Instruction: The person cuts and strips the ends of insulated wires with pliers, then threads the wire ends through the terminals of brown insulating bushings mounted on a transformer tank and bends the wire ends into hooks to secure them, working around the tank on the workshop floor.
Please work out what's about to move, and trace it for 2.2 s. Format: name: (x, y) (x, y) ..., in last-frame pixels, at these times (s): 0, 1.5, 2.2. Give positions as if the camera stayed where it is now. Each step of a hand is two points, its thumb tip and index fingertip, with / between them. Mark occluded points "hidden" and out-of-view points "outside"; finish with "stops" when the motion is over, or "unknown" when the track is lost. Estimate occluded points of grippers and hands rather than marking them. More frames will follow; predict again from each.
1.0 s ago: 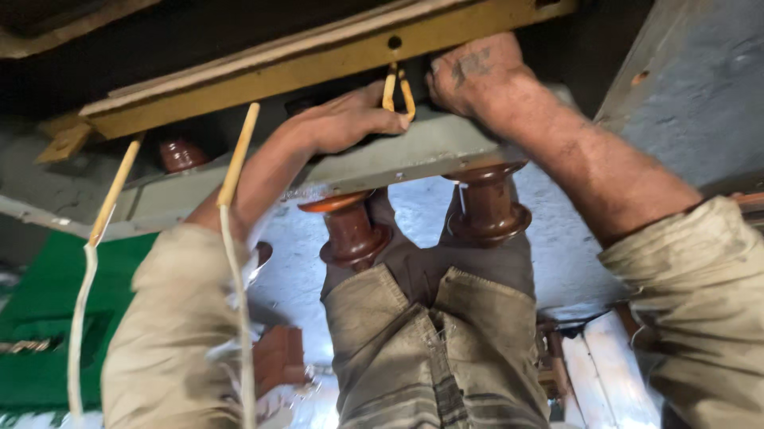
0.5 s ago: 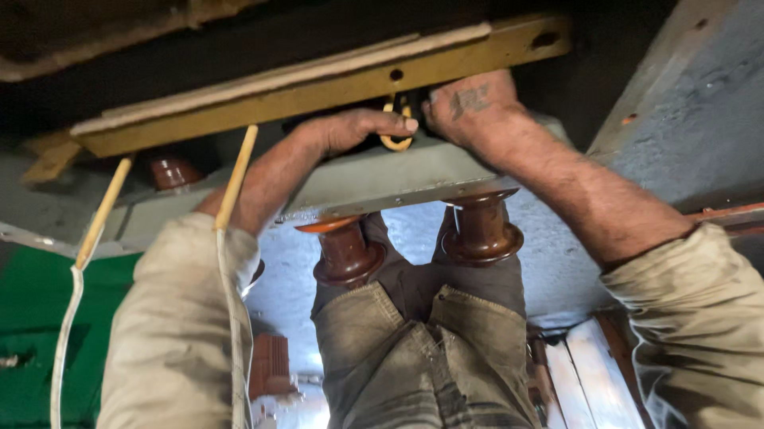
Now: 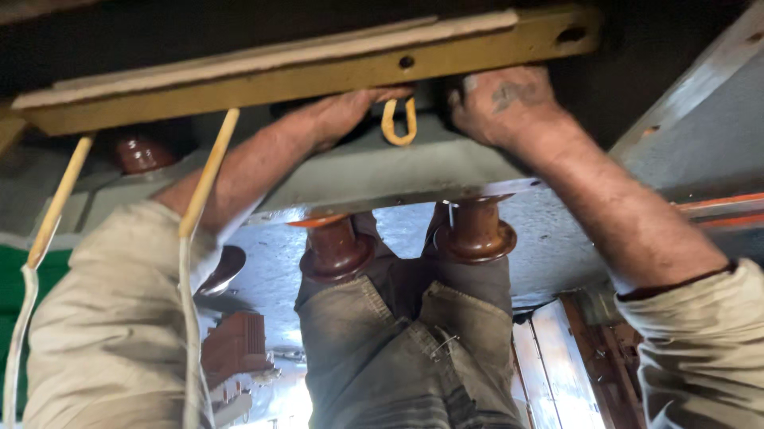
left hand: (398, 75)/(417, 79) (416, 173)/(420, 112) (411, 158)/(385, 103)

